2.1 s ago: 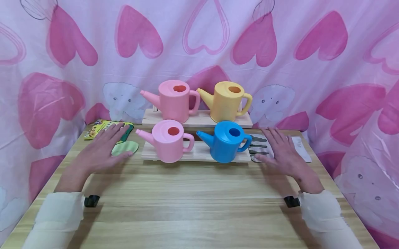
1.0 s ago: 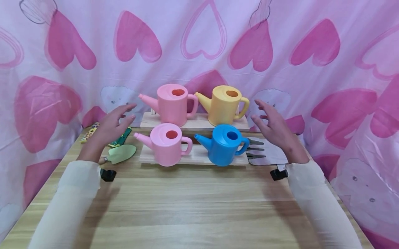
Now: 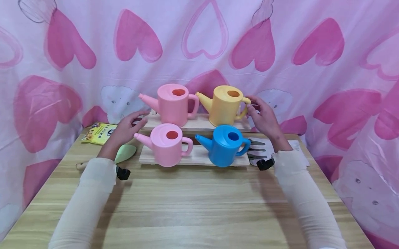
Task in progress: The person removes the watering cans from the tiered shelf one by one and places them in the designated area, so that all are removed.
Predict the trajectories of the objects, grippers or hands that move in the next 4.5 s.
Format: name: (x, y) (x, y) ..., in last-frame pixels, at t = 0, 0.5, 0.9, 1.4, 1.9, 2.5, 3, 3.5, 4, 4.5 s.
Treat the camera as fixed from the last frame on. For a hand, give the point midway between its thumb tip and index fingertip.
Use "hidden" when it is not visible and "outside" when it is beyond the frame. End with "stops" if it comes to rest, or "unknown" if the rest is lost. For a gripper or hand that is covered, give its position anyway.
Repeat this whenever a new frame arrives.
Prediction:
yellow watering can: (226, 106) (225, 106) (225, 106) (229, 104) (232, 95) (214, 115) (188, 158) (169, 179) (161, 181) (157, 181)
right hand: (247, 100) (247, 101) (247, 100) (252, 98) (258, 90) (245, 113) (217, 155) (193, 181) (182, 185) (178, 185)

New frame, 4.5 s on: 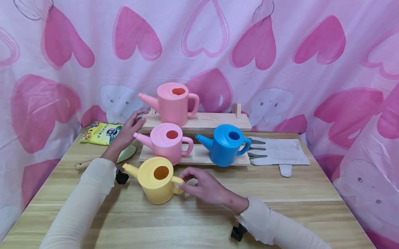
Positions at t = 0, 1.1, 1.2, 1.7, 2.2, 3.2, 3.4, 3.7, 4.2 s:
coral pink watering can: (173, 104) (173, 104) (173, 104) (173, 104) (173, 104) (172, 104) (172, 104) (172, 103) (179, 94)
right hand: (178, 185) (175, 182) (176, 178) (187, 134) (194, 99) (192, 95) (191, 96) (191, 97) (200, 90)

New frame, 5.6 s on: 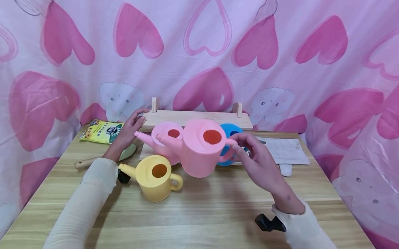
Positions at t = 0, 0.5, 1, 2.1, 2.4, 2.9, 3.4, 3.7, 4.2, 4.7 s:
coral pink watering can: (202, 148) (207, 171) (209, 175) (204, 177) stops
right hand: (230, 144) (232, 168) (233, 175) (226, 177) (224, 176) (226, 174) (254, 144) (254, 137) (249, 138) (249, 139)

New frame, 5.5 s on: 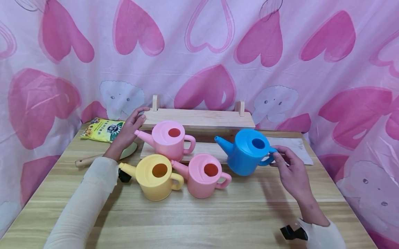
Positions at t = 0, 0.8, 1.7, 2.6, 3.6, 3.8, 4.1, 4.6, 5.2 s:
blue watering can: (248, 152) (253, 170) (245, 173) (244, 174) stops
right hand: (275, 151) (279, 170) (269, 174) (267, 176) (257, 153) (245, 148) (228, 141) (200, 140) (184, 141)

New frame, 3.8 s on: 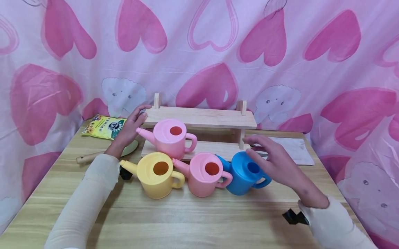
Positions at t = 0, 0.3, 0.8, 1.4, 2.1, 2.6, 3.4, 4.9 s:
light pink watering can: (170, 138) (170, 138) (170, 138) (170, 138) (170, 139) (172, 137) (206, 122) (283, 153)
right hand: (247, 147) (230, 141) (201, 139) (185, 139) (187, 139) (189, 133) (227, 119) (308, 160)

